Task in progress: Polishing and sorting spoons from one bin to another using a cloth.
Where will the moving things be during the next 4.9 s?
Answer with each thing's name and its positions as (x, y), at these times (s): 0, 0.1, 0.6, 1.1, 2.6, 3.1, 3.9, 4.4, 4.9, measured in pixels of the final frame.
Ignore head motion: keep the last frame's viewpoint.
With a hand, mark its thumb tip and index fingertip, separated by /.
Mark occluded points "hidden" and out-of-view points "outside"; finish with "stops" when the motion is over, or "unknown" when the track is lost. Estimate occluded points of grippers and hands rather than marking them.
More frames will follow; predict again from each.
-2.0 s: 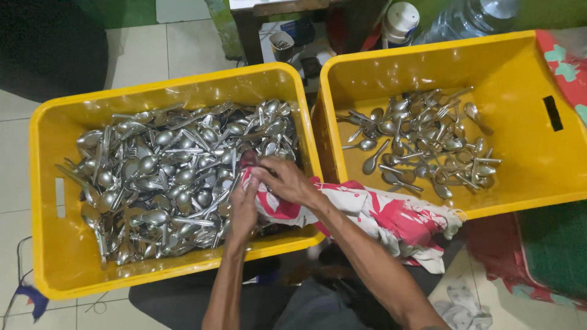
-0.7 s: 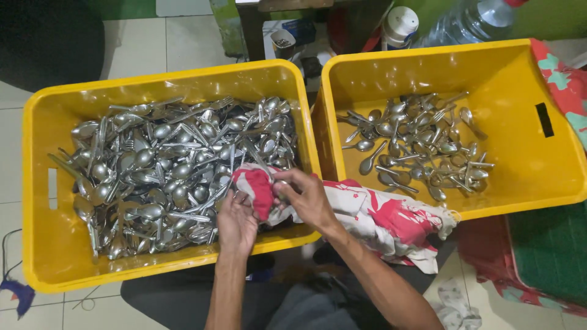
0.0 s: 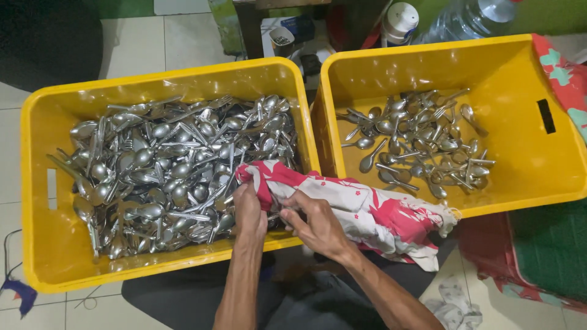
red and white cloth: (358, 211) (353, 208) (363, 218) (369, 218) (370, 210) (368, 215) stops
steel spoon: (272, 207) (275, 215) (306, 190) (225, 166) (259, 189) (252, 169) (246, 177) (266, 151) (302, 134)
left hand: (259, 174)/(263, 181) (256, 168)/(241, 164) (282, 186)/(250, 160) (246, 179)/(262, 179) (259, 210)/(262, 208) (247, 183)/(228, 165) (231, 160)/(252, 170) (234, 113)/(236, 107) (260, 147)/(262, 145)
right hand: (286, 212)/(284, 208) (295, 217)/(291, 213) (312, 180)/(307, 185) (274, 209)/(261, 171) (276, 150)/(268, 144) (261, 181)/(267, 181) (260, 199)/(261, 186) (267, 229)/(271, 201) (268, 216)/(283, 188)

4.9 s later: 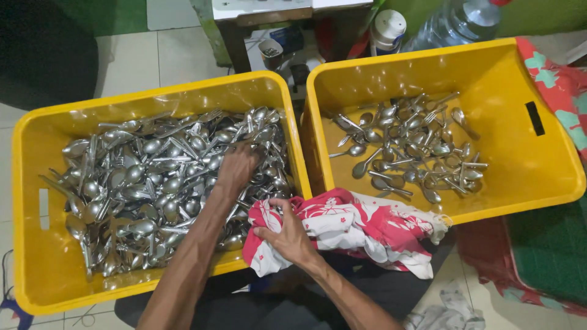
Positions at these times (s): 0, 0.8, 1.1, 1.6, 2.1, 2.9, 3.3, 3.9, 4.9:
red and white cloth: (353, 227) (350, 224) (352, 225) (359, 222) (362, 226) (353, 224) (352, 224) (350, 226) (341, 227)
steel spoon: (287, 148) (346, 118) stops
steel spoon: (249, 144) (208, 187) (234, 193) (240, 207) (246, 205) (236, 194) (235, 187) (241, 201) (230, 201)
left hand: (250, 161)/(252, 158) (211, 209)/(219, 210) (236, 212)/(244, 216) (242, 218)/(249, 223) (242, 215)/(250, 220) (235, 215)/(246, 213) (248, 207)/(257, 212) (229, 183)/(250, 188) (206, 184)/(230, 166)
right hand: (256, 231)/(270, 202) (264, 196)/(265, 188) (250, 188)/(255, 166) (244, 193)/(247, 192) (257, 185)/(260, 181) (255, 193)/(256, 183) (256, 178)/(253, 179) (249, 213)/(246, 211) (244, 214)/(248, 226)

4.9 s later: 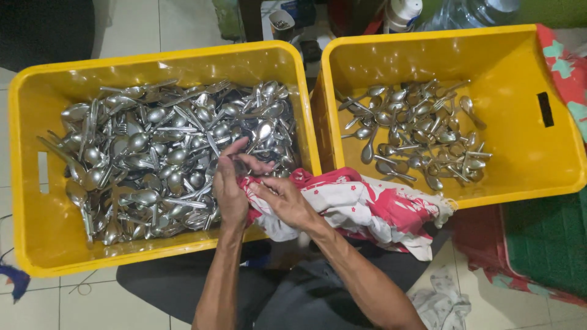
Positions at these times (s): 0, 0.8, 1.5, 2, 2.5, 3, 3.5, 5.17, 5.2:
red and white cloth: (353, 206) (364, 206) (366, 207) (366, 204) (364, 205) (356, 203) stops
steel spoon: (244, 174) (248, 184) (257, 210) (264, 202) (262, 189) (230, 181) (250, 186) hidden hidden
left hand: (221, 155)/(244, 139) (226, 161)/(243, 138) (241, 166)/(262, 145) (248, 160)/(262, 139) (251, 165)/(260, 146) (196, 164)/(213, 144) (234, 167)/(257, 156) (188, 134)/(203, 132) (192, 123)/(208, 120)
right hand: (255, 189)/(259, 201) (247, 172)/(251, 171) (265, 167)/(264, 160) (275, 158)/(274, 152) (260, 175)/(259, 167) (248, 197)/(244, 187) (259, 210)/(258, 198) (266, 203)/(265, 208) (265, 202)/(263, 206)

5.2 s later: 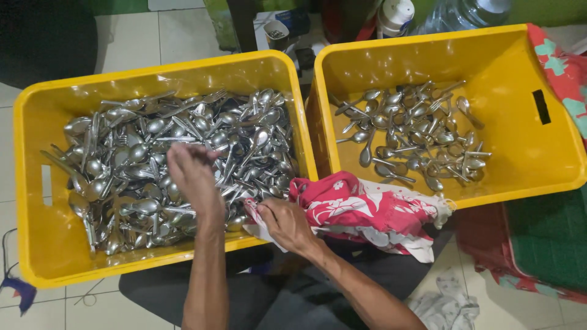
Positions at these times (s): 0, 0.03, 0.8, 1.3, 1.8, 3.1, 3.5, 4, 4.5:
steel spoon: hidden hidden hidden hidden (230, 136) (228, 175) (228, 184) (231, 186) (239, 181)
left hand: (181, 143)/(197, 140) (184, 132)/(201, 128) unknown
right hand: (262, 208)/(261, 213) (260, 207)/(259, 211) (260, 207)/(257, 204) (264, 214)/(262, 200) (263, 217)/(263, 202) (259, 160)/(251, 152) (245, 175)/(241, 172) (244, 179)/(243, 176) (265, 154)/(264, 150)

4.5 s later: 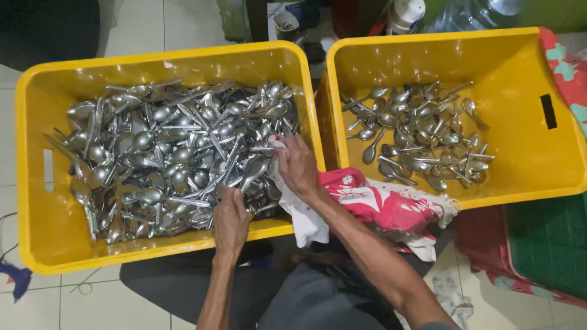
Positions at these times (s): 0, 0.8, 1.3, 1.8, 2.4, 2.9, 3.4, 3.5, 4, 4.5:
steel spoon: (249, 177) (221, 156) (249, 183) (250, 178) (246, 179) (242, 192) (254, 181) (255, 185) (260, 107) (223, 146)
left hand: (239, 191)/(241, 195) (232, 165)/(243, 166) (246, 186)/(255, 192) (247, 193)/(253, 172) (241, 184)/(255, 180) (253, 198)/(249, 181) (249, 197)/(247, 186) (248, 197)/(247, 181) (293, 198)/(285, 170) (238, 158)/(252, 153)
right hand: (277, 151)/(275, 147) (267, 171)/(271, 168) (253, 171)/(250, 169) (260, 175)/(254, 175) (276, 162)/(276, 157) (254, 185)/(248, 173) (271, 159)/(265, 157) (274, 170)/(270, 169) (288, 131)/(283, 131) (284, 155)/(282, 152)

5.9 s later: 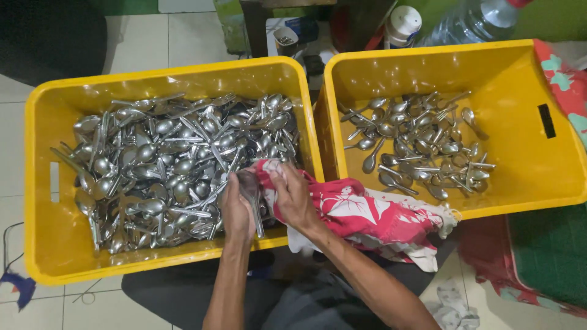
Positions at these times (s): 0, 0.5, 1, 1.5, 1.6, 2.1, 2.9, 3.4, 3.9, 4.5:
steel spoon: (252, 197) (246, 181) (244, 179) (233, 175) (217, 172) (241, 188) hidden hidden hidden hidden
steel spoon: hidden hidden hidden hidden hidden hidden (213, 156) (224, 152) (252, 185) (253, 177)
left hand: (231, 173)/(248, 164) (229, 168)/(244, 155) (228, 172)/(228, 172) (211, 165)/(226, 157) (204, 160)/(232, 156) (222, 185)/(250, 182) (232, 164)/(225, 166) (235, 169)/(238, 170) (248, 192)/(258, 200) (249, 190)/(257, 193)
right hand: (269, 172)/(269, 178) (267, 211)/(256, 202) (263, 179)/(255, 168) (263, 195)/(261, 187) (274, 191)/(269, 185) (257, 173)/(254, 173) (268, 199)/(266, 193) (281, 172)/(280, 171) (260, 171)/(252, 162) (271, 162)/(271, 156)

